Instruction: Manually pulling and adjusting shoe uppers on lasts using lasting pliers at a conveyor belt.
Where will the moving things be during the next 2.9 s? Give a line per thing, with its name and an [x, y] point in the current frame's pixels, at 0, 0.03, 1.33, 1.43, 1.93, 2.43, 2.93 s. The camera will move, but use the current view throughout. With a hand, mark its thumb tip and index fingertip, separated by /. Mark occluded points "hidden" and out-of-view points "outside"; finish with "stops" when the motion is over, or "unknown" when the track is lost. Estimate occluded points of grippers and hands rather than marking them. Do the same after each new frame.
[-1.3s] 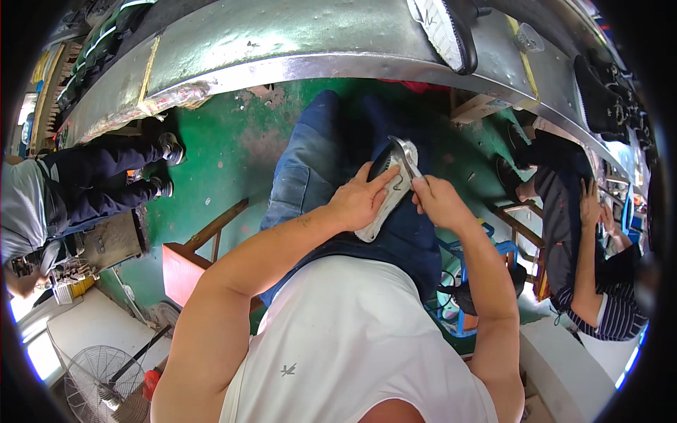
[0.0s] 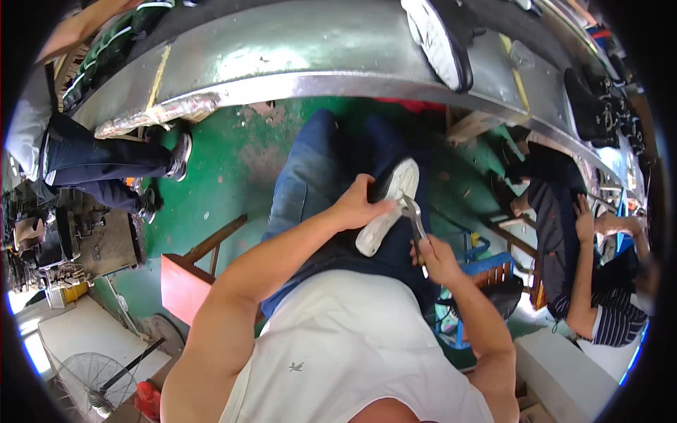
black shoe on a last with white insole: [387, 205] [387, 205] outside outside outside outside hidden
black shoe on a last with white insole: [440, 42] [440, 42] [439, 45] [429, 57] [355, 204] [357, 216] [355, 213]
metal lasting pliers: [416, 227] [419, 229] [497, 64] [491, 92] [399, 188] [390, 170] [366, 154]
left hand: [388, 204]/[371, 180] [393, 192]/[373, 176] [334, 9]/outside [342, 43]/[325, 16] [365, 179]/[360, 148] [356, 202]/[370, 162] [362, 192]/[365, 159]
right hand: [417, 241]/[412, 245] [422, 240]/[413, 246] [469, 90]/[475, 78] [467, 111]/[466, 91] [375, 236]/[395, 206] [381, 204]/[388, 178] [376, 185]/[379, 166]

